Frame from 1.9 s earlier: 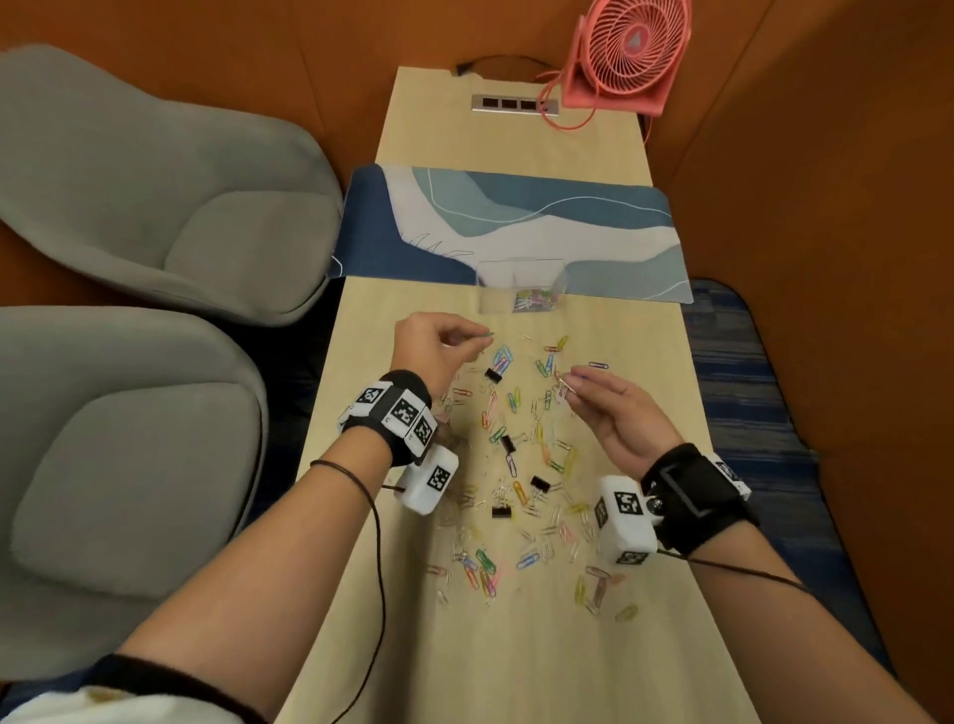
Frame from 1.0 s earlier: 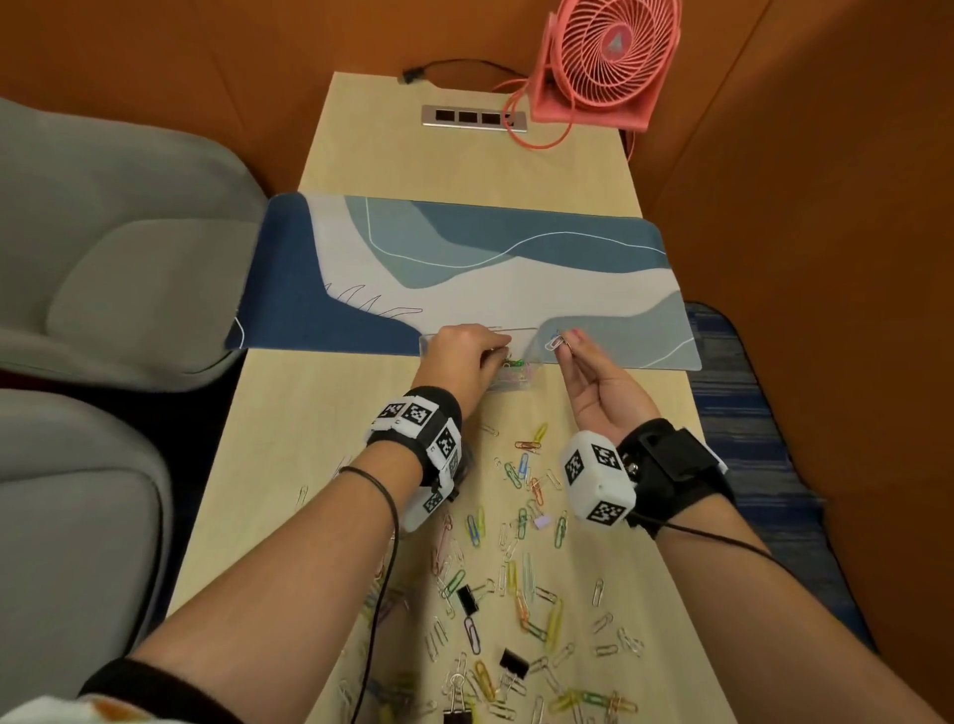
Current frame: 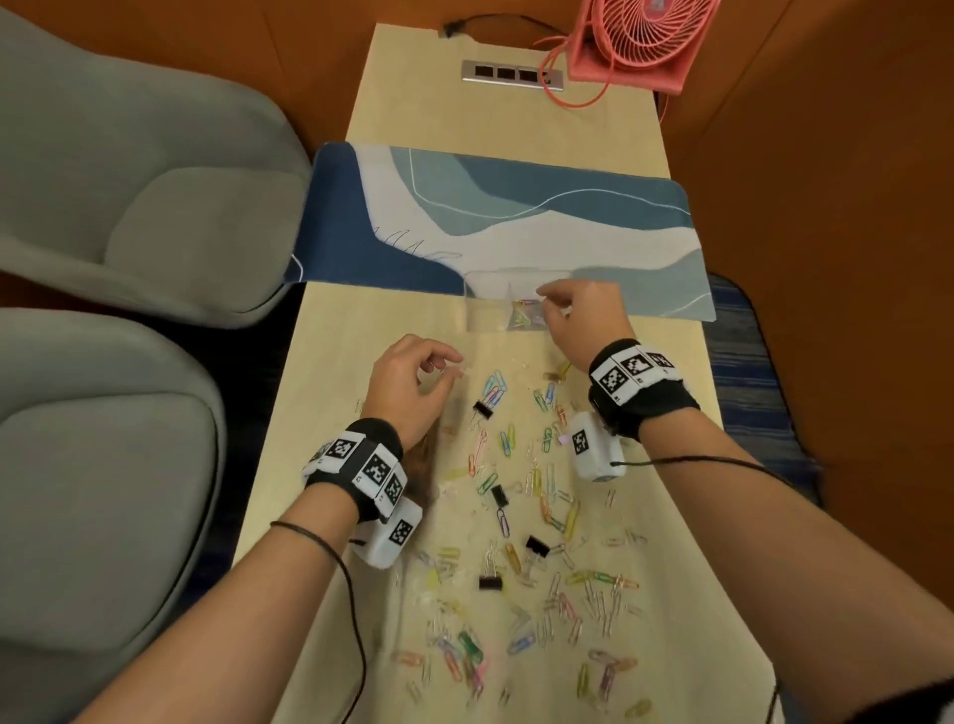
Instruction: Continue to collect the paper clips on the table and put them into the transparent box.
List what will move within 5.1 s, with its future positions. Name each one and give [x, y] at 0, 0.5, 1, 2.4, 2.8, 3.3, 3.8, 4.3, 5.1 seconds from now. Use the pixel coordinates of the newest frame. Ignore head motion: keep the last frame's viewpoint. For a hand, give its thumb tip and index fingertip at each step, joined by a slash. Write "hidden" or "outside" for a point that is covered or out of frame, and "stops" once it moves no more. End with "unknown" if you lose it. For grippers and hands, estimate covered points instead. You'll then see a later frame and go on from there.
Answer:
green paper clips: [470, 646] [470, 646] [470, 646] [490, 619] [546, 549] [612, 281] [600, 274] [565, 270] hidden
small pinch of paper clips: hidden hidden hidden [423, 633] [432, 561] [498, 268] [541, 292] hidden hidden
left hand: [450, 374]/[459, 365] [382, 635]/[371, 610] [423, 691]/[433, 618] [418, 635]/[415, 631] [431, 565]/[434, 562] [491, 275]/[490, 275] [538, 289]/[542, 284] [526, 277]/[529, 275] [457, 386]/[457, 382]
right hand: [548, 303]/[539, 295] [494, 718]/[491, 670] outside/[508, 672] [500, 646]/[500, 640] [559, 559]/[555, 544] [615, 293]/[610, 292] [602, 277]/[599, 276] [567, 285]/[564, 275] [548, 307]/[543, 305]

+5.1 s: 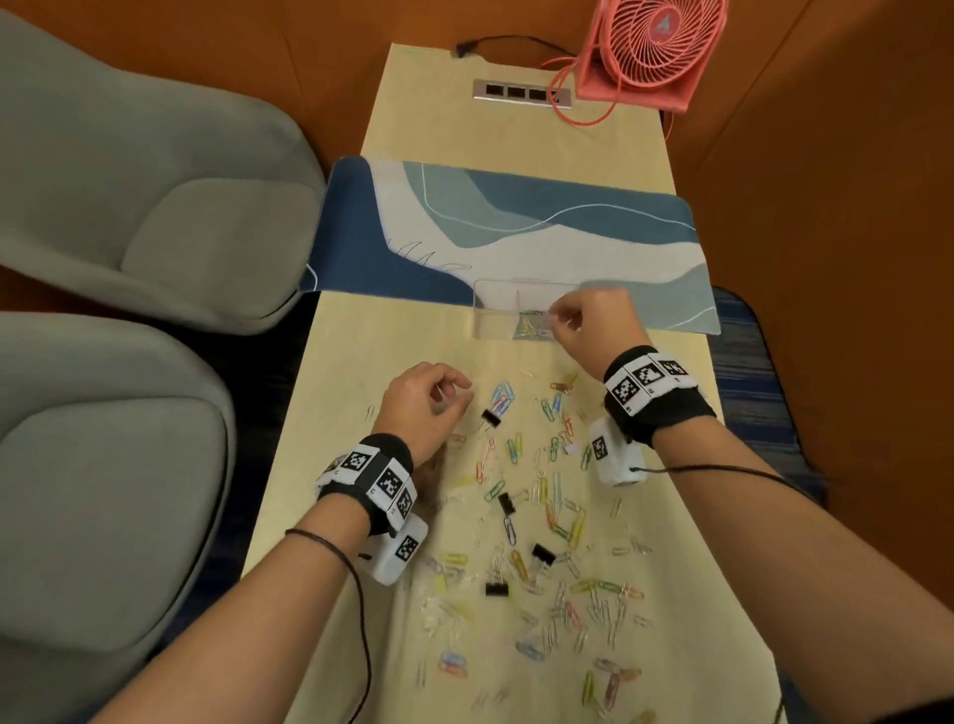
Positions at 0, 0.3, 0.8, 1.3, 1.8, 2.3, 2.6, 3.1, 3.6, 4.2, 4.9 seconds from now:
pink and red paper clips: [611, 685] [611, 685] [588, 687] [563, 688] [553, 676] hidden hidden hidden [582, 659] [599, 505] [601, 295]
silver paper clips: hidden hidden hidden hidden hidden hidden hidden hidden [533, 643] [514, 495] [550, 290]
left hand: [467, 395]/[467, 391] [419, 563]/[410, 548] outside/[425, 622] [486, 720]/[481, 639] [500, 674]/[502, 660] [506, 678]/[504, 656] [500, 672]/[491, 672] [511, 683]/[519, 638] [535, 647]/[530, 631] [509, 497]/[509, 488] [551, 291]/[548, 289]
right hand: [556, 319]/[551, 317] [591, 563]/[599, 573] [605, 696]/[615, 695] outside/[565, 686] outside/[564, 663] [570, 698]/[551, 669] [574, 674]/[556, 666] [559, 653]/[553, 642] [592, 662]/[593, 652] [612, 507]/[609, 500] [607, 291]/[609, 291]

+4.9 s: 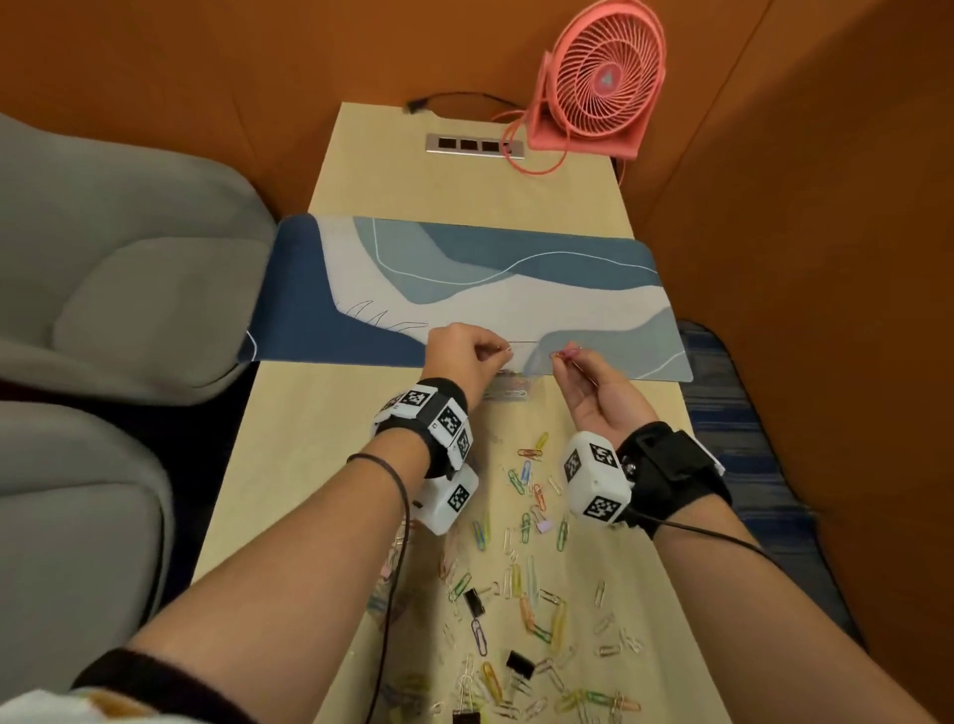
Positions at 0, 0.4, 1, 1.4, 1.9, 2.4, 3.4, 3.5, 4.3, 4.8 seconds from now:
left hand: [510, 351]/[507, 348] [506, 361]/[513, 349] [434, 406]/[438, 401] [391, 602]/[384, 595] outside outside outside outside outside/[396, 701] outside
right hand: [569, 351]/[571, 352] [558, 352]/[556, 348] [514, 347]/[514, 355] [517, 565]/[514, 570] outside outside outside outside outside outside

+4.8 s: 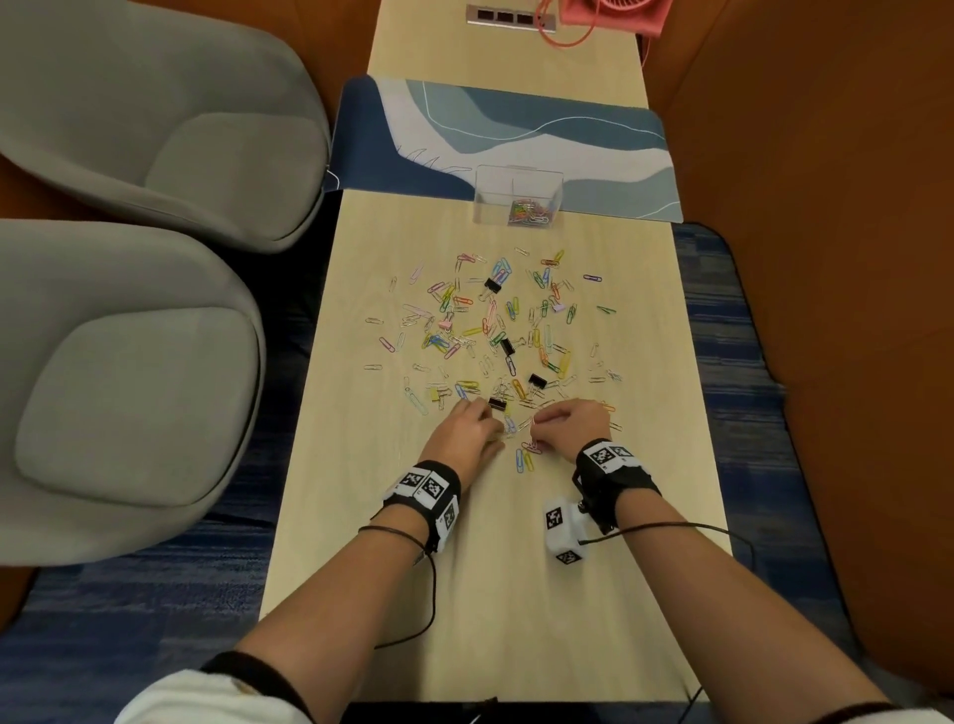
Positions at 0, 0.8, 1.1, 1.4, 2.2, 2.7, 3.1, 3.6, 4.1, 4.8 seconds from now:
black binder clip: [498, 403] [499, 402] [498, 401] [498, 401] [498, 401] [498, 401] [498, 401] [498, 401] [498, 401] [484, 384]
pink paper clips: [534, 431] [542, 383] [570, 248] [584, 162] [569, 168] hidden hidden hidden hidden hidden
silver paper clips: hidden [494, 387] [475, 241] [518, 168] hidden hidden hidden hidden hidden hidden
left hand: [500, 441]/[496, 433] [481, 390]/[486, 389] [471, 250]/[468, 244] [515, 166]/[514, 163] [529, 178]/[540, 170] [478, 206]/[485, 193] [404, 324]/[415, 314] [432, 430]/[435, 405] [457, 458]/[459, 418] [440, 443]/[449, 445]
right hand: [531, 432]/[532, 426] [544, 378]/[546, 374] [578, 243]/[575, 242] [593, 158]/[588, 156] [572, 169]/[576, 161] [546, 183]/[539, 182] [551, 349]/[551, 351] [523, 464]/[515, 457] [523, 460]/[511, 427] [476, 444]/[473, 395]

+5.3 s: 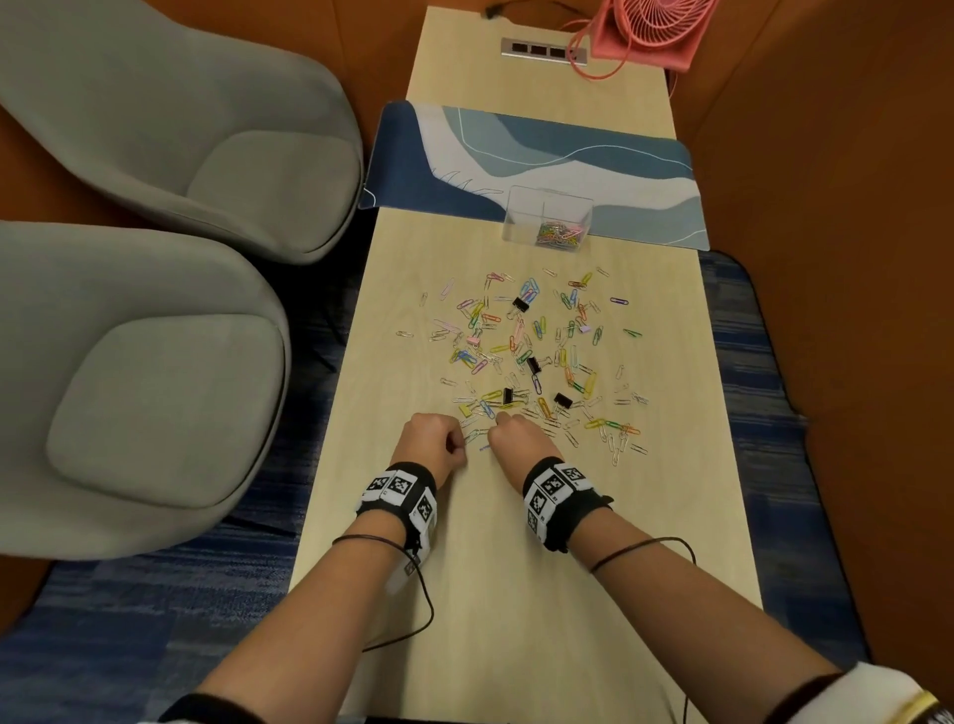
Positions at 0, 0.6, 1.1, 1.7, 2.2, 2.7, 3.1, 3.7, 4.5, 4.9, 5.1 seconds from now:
pink and purple paper clips: hidden [516, 419] [596, 284] [619, 187] [602, 196] [571, 202] hidden hidden hidden hidden hidden
silver paper clips: hidden [466, 442] [501, 293] [567, 205] hidden hidden hidden hidden hidden hidden hidden
green, yellow and orange paper clips: [613, 425] [613, 425] [613, 425] [613, 425] [613, 425] [613, 425] [613, 425] [613, 425] [577, 455] [555, 457] [560, 454]
left hand: [457, 456]/[462, 456] [458, 455]/[459, 449] [497, 299]/[497, 293] [563, 213]/[566, 209] [560, 203]/[570, 202] [542, 203]/[545, 195] [529, 261]/[516, 257] [467, 418]/[463, 399] [505, 464]/[494, 439] [536, 450]/[562, 420] [541, 448]/[547, 439]
right hand: [515, 436]/[504, 438] [519, 427]/[517, 423] [610, 269]/[607, 266] [631, 177]/[631, 176] [615, 184]/[617, 182] [577, 203]/[570, 201] [578, 226]/[566, 224] [629, 438]/[615, 409] [585, 465]/[590, 437] [564, 460]/[565, 460] [581, 458]/[580, 464]

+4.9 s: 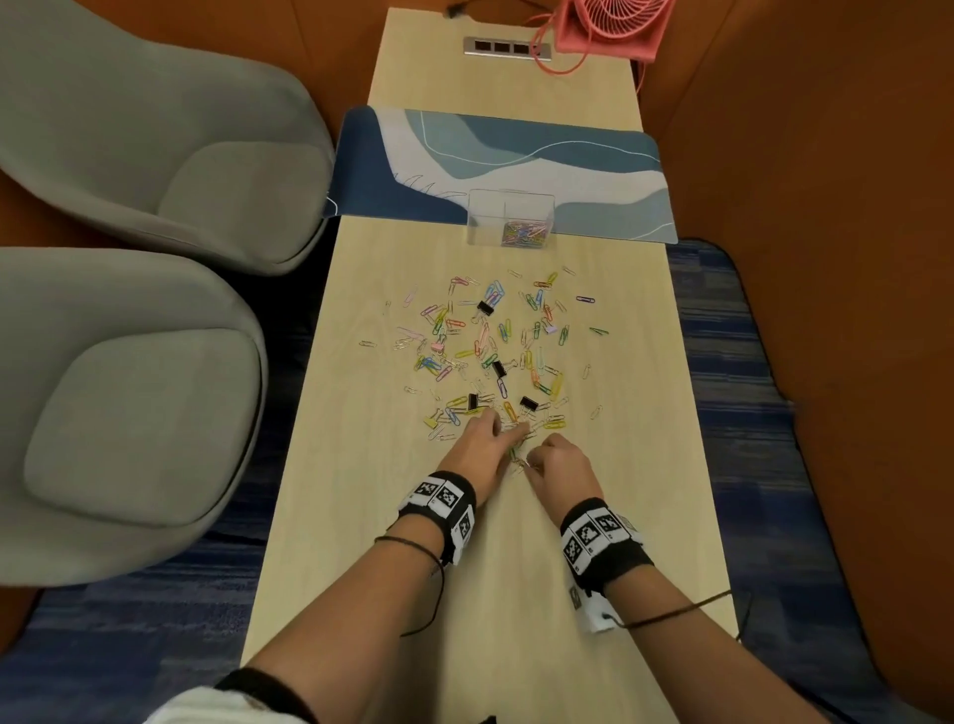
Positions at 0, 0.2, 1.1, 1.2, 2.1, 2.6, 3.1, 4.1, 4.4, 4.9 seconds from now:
green, yellow and orange paper clips: [522, 461] [526, 458] [543, 451] [548, 453] [561, 206] [562, 186] [561, 195] hidden hidden hidden
silver paper clips: hidden hidden [516, 431] [514, 433] [485, 207] [532, 189] hidden hidden hidden hidden
left hand: [501, 456]/[526, 424] [506, 453]/[513, 444] [501, 448]/[512, 446] [504, 444]/[518, 437] [479, 225]/[486, 207] [528, 197]/[535, 188] [520, 202]/[541, 196] [402, 375]/[419, 373] [425, 424]/[428, 409] [399, 423]/[397, 409]
right hand: [529, 465]/[531, 464] [547, 461]/[547, 468] [551, 466]/[556, 466] [551, 461]/[557, 466] [564, 218]/[563, 218] [563, 193]/[563, 195] [562, 200]/[565, 204] [566, 372]/[558, 373] [573, 470]/[556, 469] [514, 472]/[503, 448]

